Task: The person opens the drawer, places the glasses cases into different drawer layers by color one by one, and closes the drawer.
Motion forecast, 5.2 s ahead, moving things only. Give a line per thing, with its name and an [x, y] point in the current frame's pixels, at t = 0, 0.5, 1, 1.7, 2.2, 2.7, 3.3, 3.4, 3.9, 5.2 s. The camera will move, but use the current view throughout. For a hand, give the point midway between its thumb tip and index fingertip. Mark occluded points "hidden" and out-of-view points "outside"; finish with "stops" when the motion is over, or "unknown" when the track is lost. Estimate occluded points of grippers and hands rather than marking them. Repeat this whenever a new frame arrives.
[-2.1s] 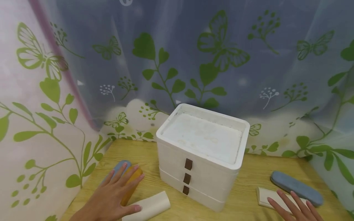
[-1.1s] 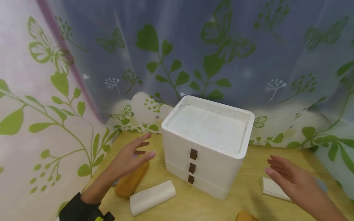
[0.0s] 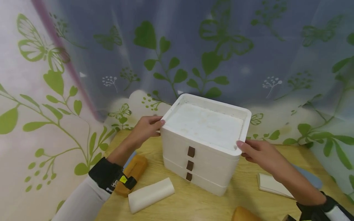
white three-drawer storage box: [204, 144] [203, 143] [204, 143] [206, 139] [207, 138] [208, 137] [210, 136] stops
white drawer with brown pull tab: [195, 150] [195, 149] [196, 150] [202, 149] [205, 148] [208, 147] [210, 145] stops
left hand: [166, 118] [166, 120] [166, 121] [168, 123] [170, 123] [172, 124] [173, 124] stops
right hand: [236, 139] [236, 141] [237, 140] [240, 134] [242, 129] [243, 126] [244, 124] [244, 123] [244, 124] [243, 121]

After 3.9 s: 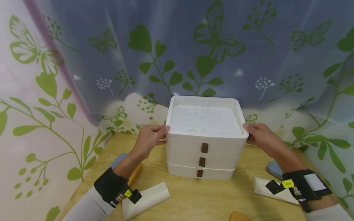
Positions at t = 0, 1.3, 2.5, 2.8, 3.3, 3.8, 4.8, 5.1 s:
left hand: [169, 126] [170, 124] [171, 118] stops
right hand: [238, 125] [237, 122] [239, 142] [231, 146] [214, 150] [206, 151] [201, 147] [200, 148]

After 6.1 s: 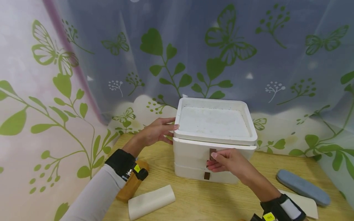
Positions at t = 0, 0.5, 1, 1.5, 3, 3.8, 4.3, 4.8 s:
white drawer with brown pull tab: [213, 152] [213, 154] [213, 155] [214, 157] [214, 160] [214, 162] stops
right hand: [207, 156] [208, 157] [208, 160] [208, 164] [210, 175] [210, 180] [210, 183] [211, 186]

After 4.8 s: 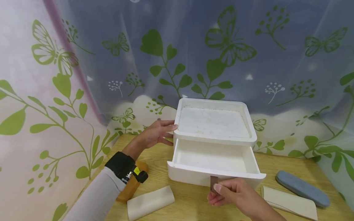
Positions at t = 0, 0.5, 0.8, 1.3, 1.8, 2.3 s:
right hand: [210, 187] [211, 190] [211, 191] [211, 194] [212, 196] [212, 200]

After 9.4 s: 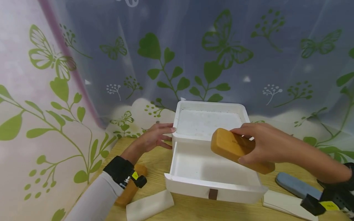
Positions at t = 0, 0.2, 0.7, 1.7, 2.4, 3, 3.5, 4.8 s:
orange glasses case: [242, 151] [234, 150] [220, 160] [212, 163] [211, 159] stops
right hand: [230, 145] [222, 145] [210, 154] [205, 164] [205, 160] [206, 159] [214, 146] [242, 129]

